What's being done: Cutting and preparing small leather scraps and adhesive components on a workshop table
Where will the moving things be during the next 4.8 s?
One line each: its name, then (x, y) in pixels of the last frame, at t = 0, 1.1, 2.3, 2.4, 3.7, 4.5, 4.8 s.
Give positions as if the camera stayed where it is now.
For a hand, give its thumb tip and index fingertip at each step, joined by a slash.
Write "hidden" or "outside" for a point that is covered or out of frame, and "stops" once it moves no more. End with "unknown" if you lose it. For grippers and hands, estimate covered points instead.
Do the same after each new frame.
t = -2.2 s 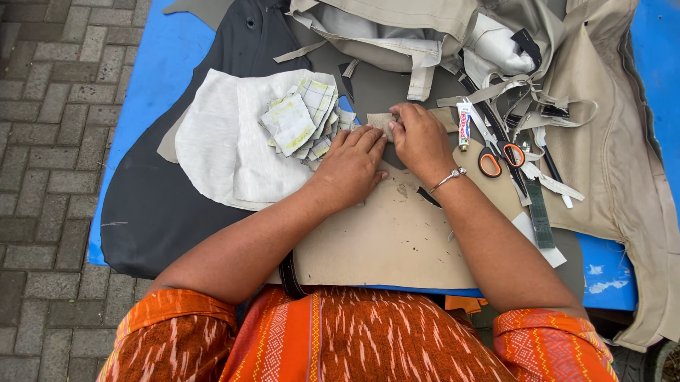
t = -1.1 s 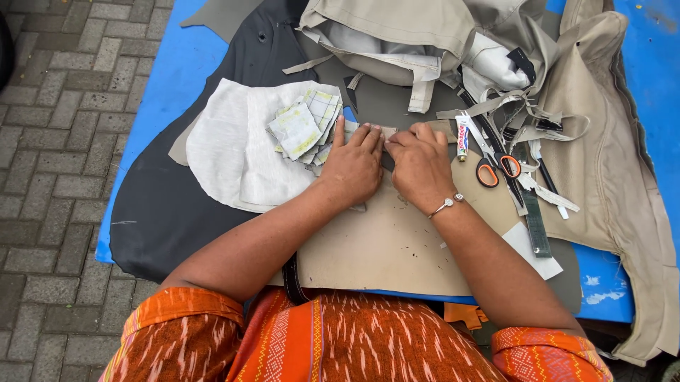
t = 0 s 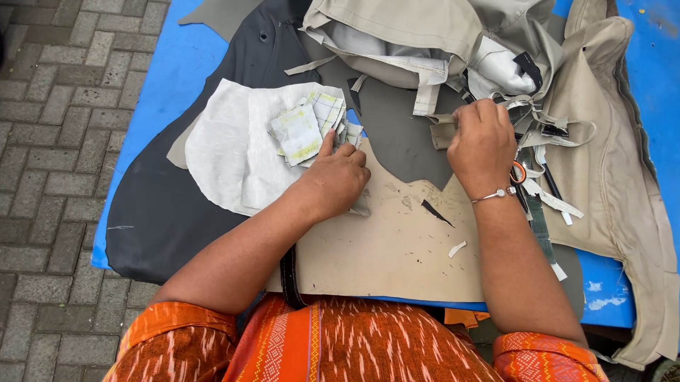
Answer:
small grey-beige leather piece: (361, 204) (361, 204) (392, 142) (394, 143) (401, 138) (397, 144) (398, 148)
left hand: (349, 189)/(357, 178) (370, 176)/(371, 172) (384, 148)/(378, 132) (385, 147)/(378, 131) (391, 144)/(388, 136) (388, 140)/(388, 141) (387, 147)/(388, 146)
right hand: (463, 127)/(460, 121) (402, 159)/(398, 155) (403, 144)/(410, 125) (399, 148)/(401, 130) (396, 147)/(397, 144) (389, 149)/(395, 149) (396, 146)/(399, 148)

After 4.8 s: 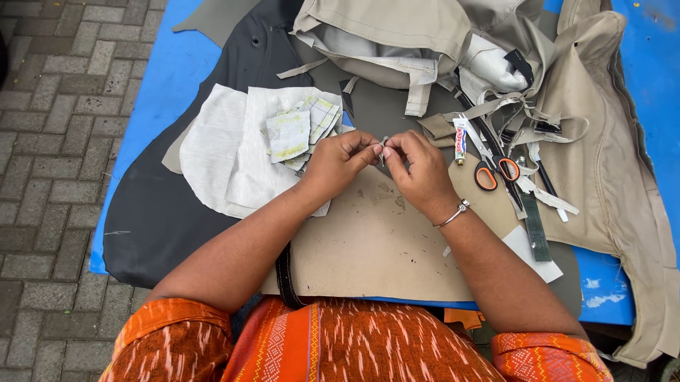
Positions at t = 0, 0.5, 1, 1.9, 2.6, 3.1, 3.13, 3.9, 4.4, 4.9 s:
left hand: (379, 148)/(380, 147) (373, 155)/(368, 148) (369, 154)/(364, 149) (375, 161)/(375, 155) (376, 162)/(375, 155) (366, 163)/(376, 145) (367, 164)/(377, 149) (376, 153)/(382, 127) (385, 160)/(385, 120) (376, 158)/(383, 132)
right hand: (388, 146)/(390, 148) (383, 156)/(387, 149) (389, 157)/(397, 151) (389, 158)/(390, 157) (388, 157)/(389, 156) (403, 139)/(398, 137) (404, 137)/(399, 134) (382, 156)/(382, 157) (393, 143)/(396, 147) (395, 142)/(398, 144)

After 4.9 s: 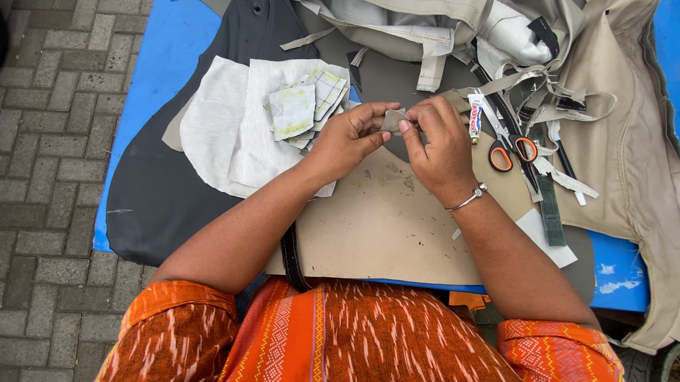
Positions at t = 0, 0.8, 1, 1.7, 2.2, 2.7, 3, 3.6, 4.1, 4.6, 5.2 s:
small grey-beige leather piece: (393, 121) (393, 128) (394, 129) (444, 97) stops
black leather patch with white and yellow backing: (292, 111) (292, 111) (292, 111) (292, 111) (333, 118) (372, 124) (396, 116) (394, 118) (392, 132) (396, 128) (470, 95)
left hand: (385, 135)/(393, 107) (389, 134)/(390, 100) (390, 135)/(390, 107) (375, 105)/(369, 79) (285, 99)/(310, 75) (367, 113)/(363, 85) (372, 118)/(387, 97) (390, 120)/(389, 100) (387, 122)/(388, 115) (387, 129)/(380, 121) (327, 112)/(309, 82)
right hand: (406, 117)/(409, 119) (402, 121)/(404, 123) (404, 119)/(406, 124) (452, 96)/(452, 94) (454, 98)/(464, 69) (386, 139)/(385, 137) (410, 117)/(410, 107) (406, 116)/(414, 111) (405, 120)/(404, 124) (406, 114)/(405, 117) (491, 88)/(494, 82)

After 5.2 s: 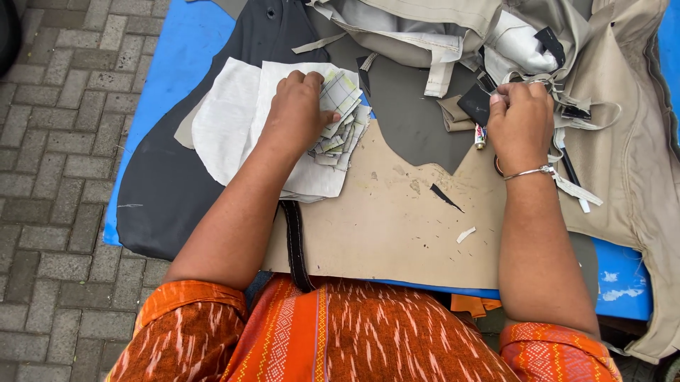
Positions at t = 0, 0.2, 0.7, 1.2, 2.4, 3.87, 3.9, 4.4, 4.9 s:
black leather patch with grid-lined backing: (339, 93) (341, 92) (351, 89) (401, 111) (401, 129) (501, 101) (502, 101) (511, 103) (511, 103)
black leather patch with yellow-edged grey backing: hidden hidden hidden (324, 98) (324, 98) (338, 81) (340, 79) (392, 115) (399, 131)
left hand: (336, 116)/(319, 86) (330, 114)/(322, 82) (331, 89)/(330, 79) (376, 118)/(385, 97) (397, 129)/(398, 120) (331, 95)/(332, 57) (336, 90)/(335, 57) (375, 112)/(382, 107) (393, 126)/(400, 123)
right hand: (497, 97)/(500, 91) (474, 102)/(494, 79) (431, 119)/(437, 98) (399, 136)/(396, 134) (418, 122)/(417, 122) (482, 96)/(501, 66) (474, 98)/(489, 68) (406, 132)/(395, 128) (408, 125)/(409, 117)

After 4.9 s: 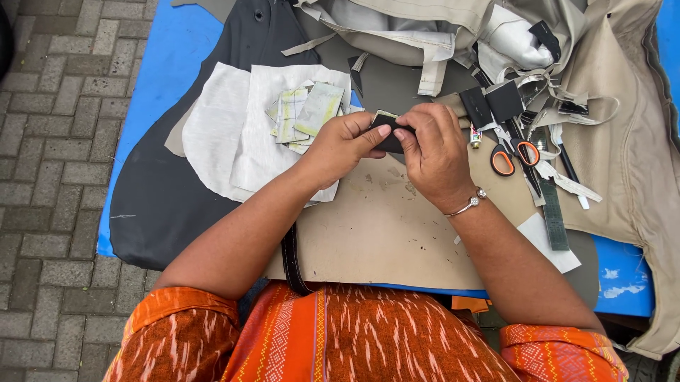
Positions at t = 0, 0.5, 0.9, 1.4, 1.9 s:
black leather patch with yellow-edged grey backing: (390, 133) (386, 147) (388, 145) (465, 81) (479, 98)
leather patch with grey and yellow backing: (318, 108) (318, 108) (318, 108) (324, 104) (343, 105)
left hand: (385, 127)/(393, 124) (388, 124)/(386, 132) (384, 121)/(381, 132) (330, 110)/(314, 88) (347, 98)/(339, 70)
right hand: (399, 127)/(400, 119) (395, 132)/(401, 144) (398, 131)/(401, 144) (486, 86)/(480, 92) (470, 95)/(496, 62)

